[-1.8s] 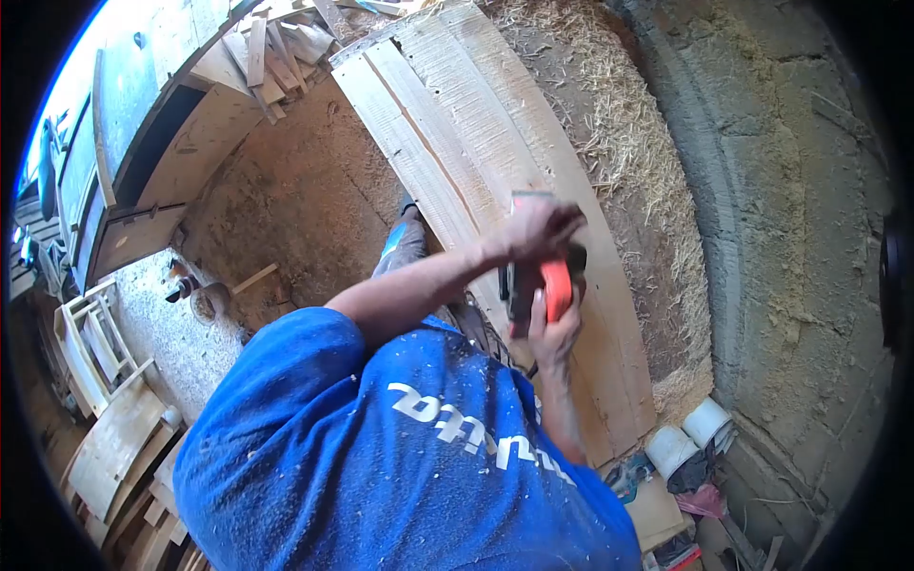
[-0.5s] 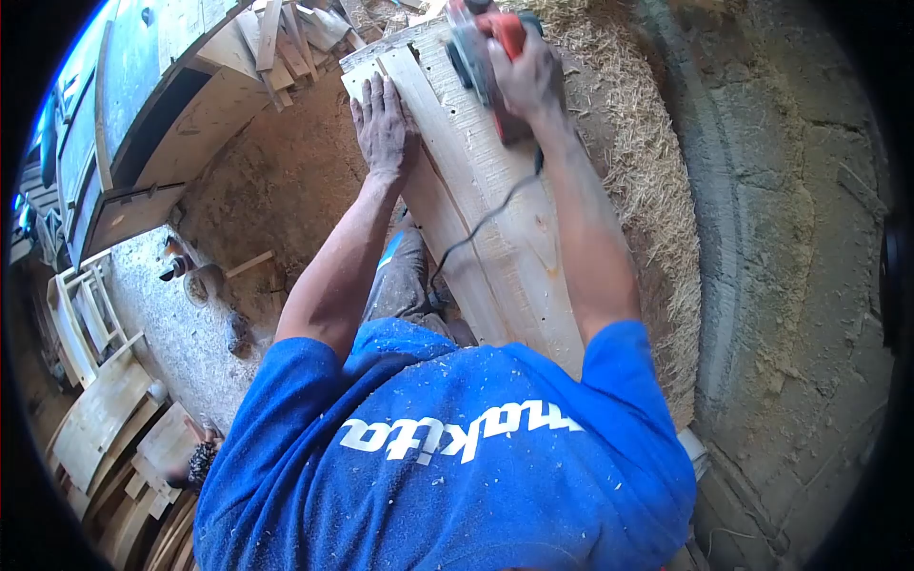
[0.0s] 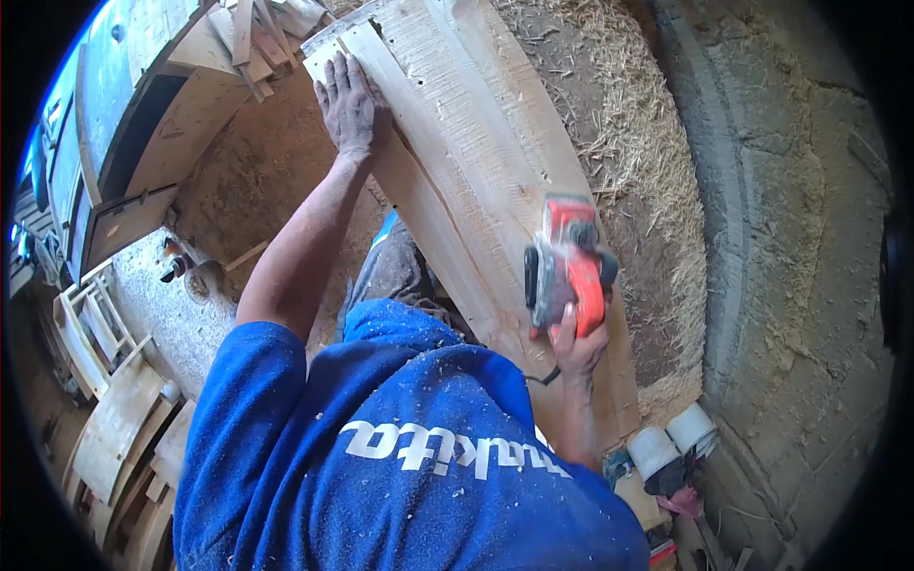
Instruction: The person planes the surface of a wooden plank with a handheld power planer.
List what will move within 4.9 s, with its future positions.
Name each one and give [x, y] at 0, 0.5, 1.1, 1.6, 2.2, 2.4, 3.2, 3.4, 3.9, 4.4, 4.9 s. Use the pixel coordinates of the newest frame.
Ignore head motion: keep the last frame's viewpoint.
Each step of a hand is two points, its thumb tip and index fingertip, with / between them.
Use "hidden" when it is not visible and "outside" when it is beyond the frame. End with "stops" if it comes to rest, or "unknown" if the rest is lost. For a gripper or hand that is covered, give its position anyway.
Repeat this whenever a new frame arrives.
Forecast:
red and grey corded power planer: [567, 270] [507, 26] [495, 183] [472, 194] [418, 13] [443, 115] [479, 98] [457, 20] [476, 80] [537, 310] [512, 54]
left hand: [371, 75]/[349, 53] [369, 77]/[349, 53] [365, 77]/[347, 56] [365, 76]/[349, 55] [362, 80]/[345, 56] [366, 84]/[348, 53] [380, 87]/[373, 50] [378, 87]/[371, 48] [380, 84]/[369, 48] [432, 82]/[417, 50] [427, 81]/[414, 49]
right hand: [571, 307]/[590, 288] [507, 12]/outside [494, 206]/[513, 172] [466, 222]/[485, 197] outside [441, 122]/[461, 96] [475, 103]/[489, 83] [441, 5]/outside [474, 85]/[494, 67] [526, 342]/[536, 333] [507, 45]/[521, 29]

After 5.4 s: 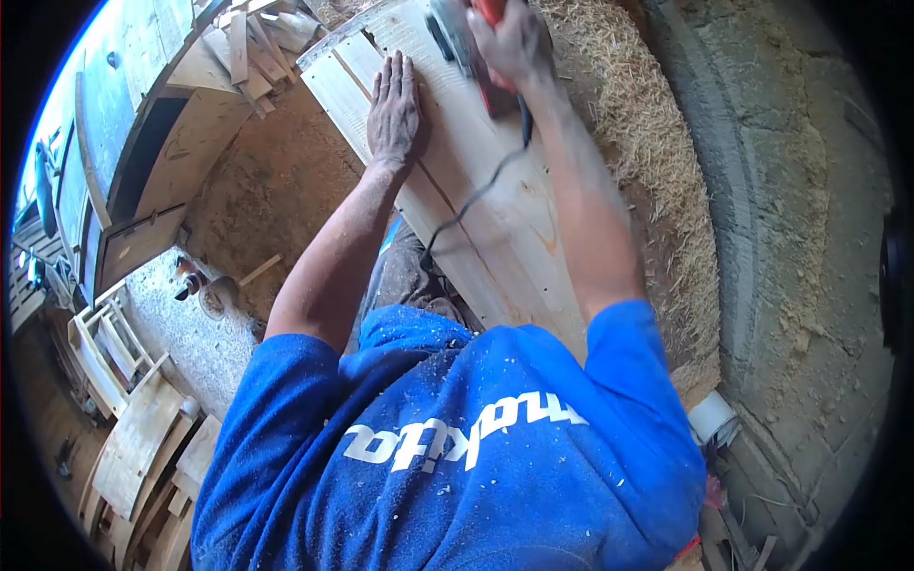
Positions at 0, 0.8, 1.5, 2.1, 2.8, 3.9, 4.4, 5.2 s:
red and grey corded power planer: [478, 26] [582, 245] [536, 120] [560, 408] [440, 153] [549, 316] [457, 100] [583, 408]
left hand: [420, 86]/[405, 56] [492, 149]/[482, 111] [453, 137]/[428, 107] [456, 249]/[440, 219] [332, 376]/[317, 374] [453, 210]/[431, 182] [439, 218]/[424, 192] [508, 242]/[487, 212]
right hand: [470, 10]/outside [578, 267]/[594, 243] [528, 107]/[539, 83] [552, 435]/[566, 420] [417, 127]/[443, 98] [548, 325]/[563, 302] [426, 50]/[452, 27] [575, 434]/[584, 423]

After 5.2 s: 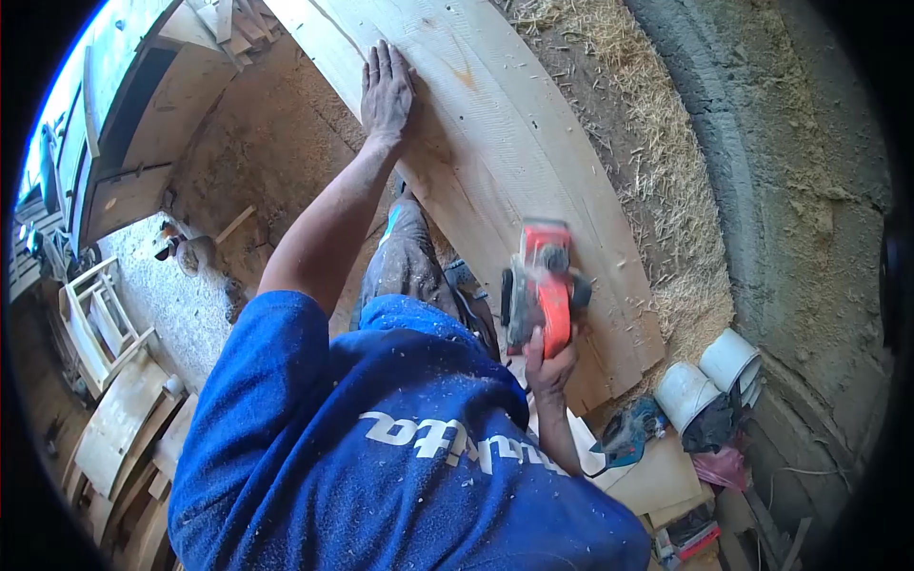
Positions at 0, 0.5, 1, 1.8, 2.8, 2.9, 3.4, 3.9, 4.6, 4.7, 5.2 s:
red and grey corded power planer: [544, 293] [467, 15] outside [566, 284] outside outside [488, 160] outside outside outside outside
left hand: [412, 68]/[389, 44] [407, 66]/[389, 43] [399, 63]/[386, 42] [615, 265]/[615, 258] [346, 29]/[331, 12] [344, 30]/[331, 12] [345, 30]/[330, 12] [335, 28]/[327, 12] [306, 13]/[298, 2] outside outside
right hand: [536, 331]/[550, 318] [459, 5]/outside outside [558, 316]/[574, 305] outside outside [487, 196]/[505, 170] outside outside outside outside

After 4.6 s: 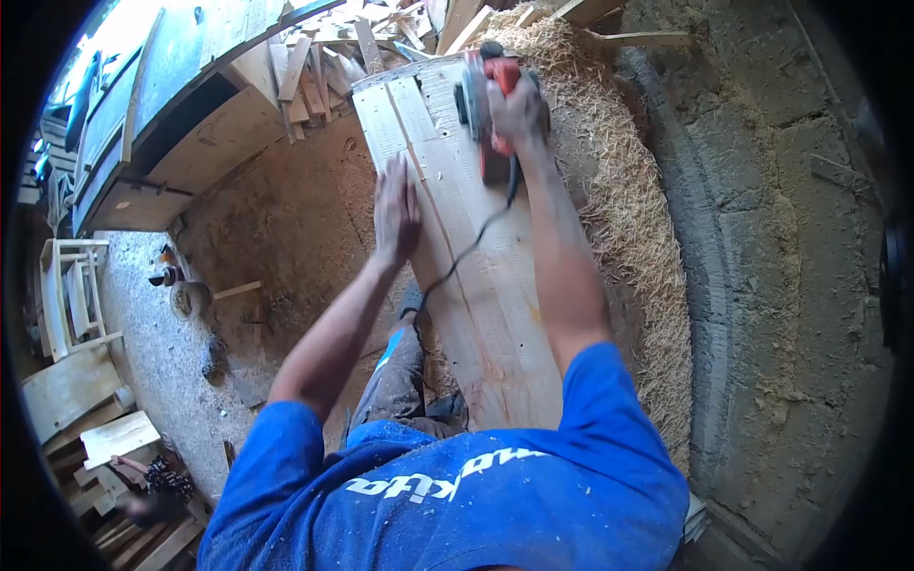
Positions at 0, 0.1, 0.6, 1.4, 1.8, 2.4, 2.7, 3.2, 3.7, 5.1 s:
red and grey corded power planer: [494, 97] [497, 187] [470, 194] [479, 229] [497, 285] [478, 68] [477, 81] [530, 306] [517, 90] [563, 194]
left hand: [410, 180]/[402, 155] [400, 137]/[388, 116] [391, 130]/[385, 112] [408, 118]/[395, 98] [424, 125]/[427, 99] [425, 123]/[422, 97] [425, 119]/[419, 95] [438, 132]/[446, 102] [438, 131]/[447, 100] [484, 194]/[488, 161]
right hand: [489, 82]/[504, 79] [493, 186]/[510, 159] [463, 201]/[484, 180] [472, 239]/[498, 217] [491, 311]/[513, 290] [468, 44]/[491, 52] [473, 65]/[493, 62] [523, 338]/[543, 316] [516, 73]/[522, 63] [558, 191]/[564, 183]

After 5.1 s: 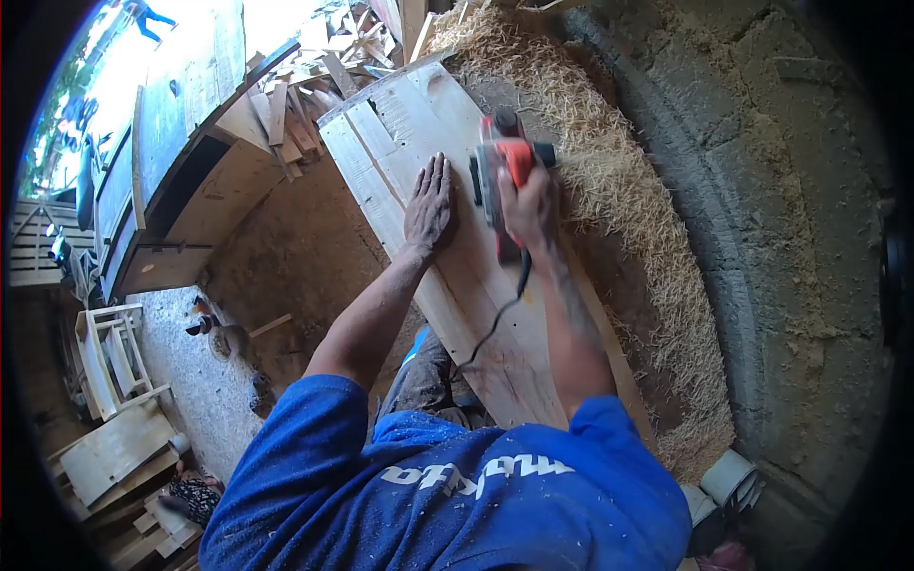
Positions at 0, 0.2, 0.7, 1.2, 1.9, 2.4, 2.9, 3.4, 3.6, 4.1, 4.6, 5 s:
red and grey corded power planer: [508, 171] [470, 98] [574, 345] [600, 505] [577, 273] [566, 363] [590, 540] [600, 464] [592, 420] [606, 540] [647, 458] [637, 449]
left hand: [447, 190]/[444, 159] [442, 190]/[439, 157] [472, 247]/[456, 217] [549, 395]/[541, 369] [534, 401]/[527, 372] [500, 406]/[489, 382] [528, 431]/[519, 418] [522, 432]/[516, 419] [523, 433]/[518, 422] [536, 419]/[522, 406] [544, 432]/[529, 416] [541, 429]/[527, 414]
right hand: [501, 169]/[509, 160] [457, 80]/[474, 82] [574, 358]/[589, 338] [591, 525]/[601, 512] [572, 261]/[574, 244] [568, 364]/[573, 340] [583, 558]/[595, 547] [600, 467]/[604, 451] [597, 419]/[608, 399] [601, 555]/[611, 548] [650, 462]/[651, 452] [642, 451]/[644, 437]

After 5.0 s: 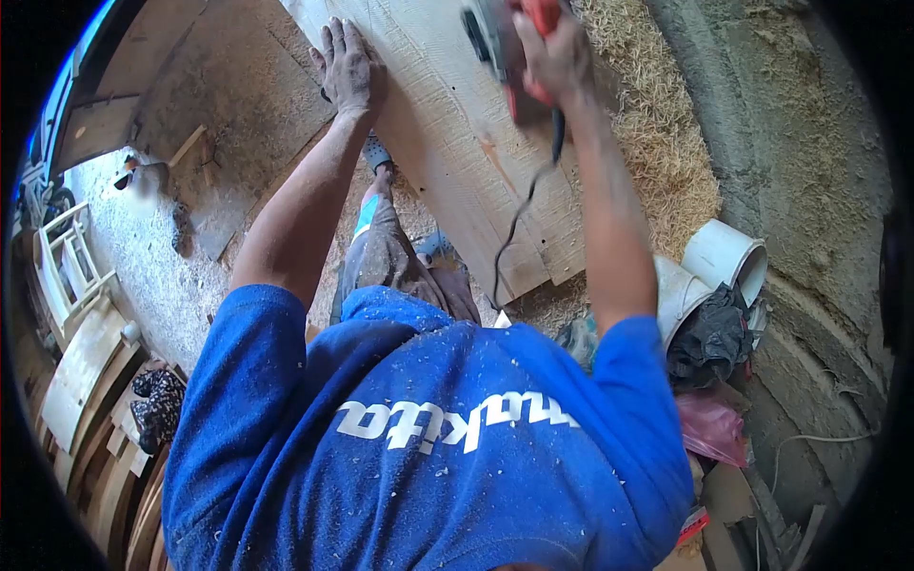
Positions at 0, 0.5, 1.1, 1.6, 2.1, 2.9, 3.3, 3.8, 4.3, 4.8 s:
red and grey corded power planer: [514, 29] [527, 155] outside [479, 201] [448, 6] outside [410, 202] outside outside [450, 225]
left hand: [367, 40]/[344, 18] [364, 41]/[344, 22] [362, 49]/[343, 23] outside outside outside [261, 78]/[248, 62] [274, 260]/[262, 256] [202, 96]/[195, 93] outside
right hand: [521, 21]/[522, 11] [528, 192]/[540, 178] outside [476, 233]/[497, 209] [449, 12]/outside [379, 2]/outside [405, 248]/[422, 230] outside outside [442, 271]/[464, 257]

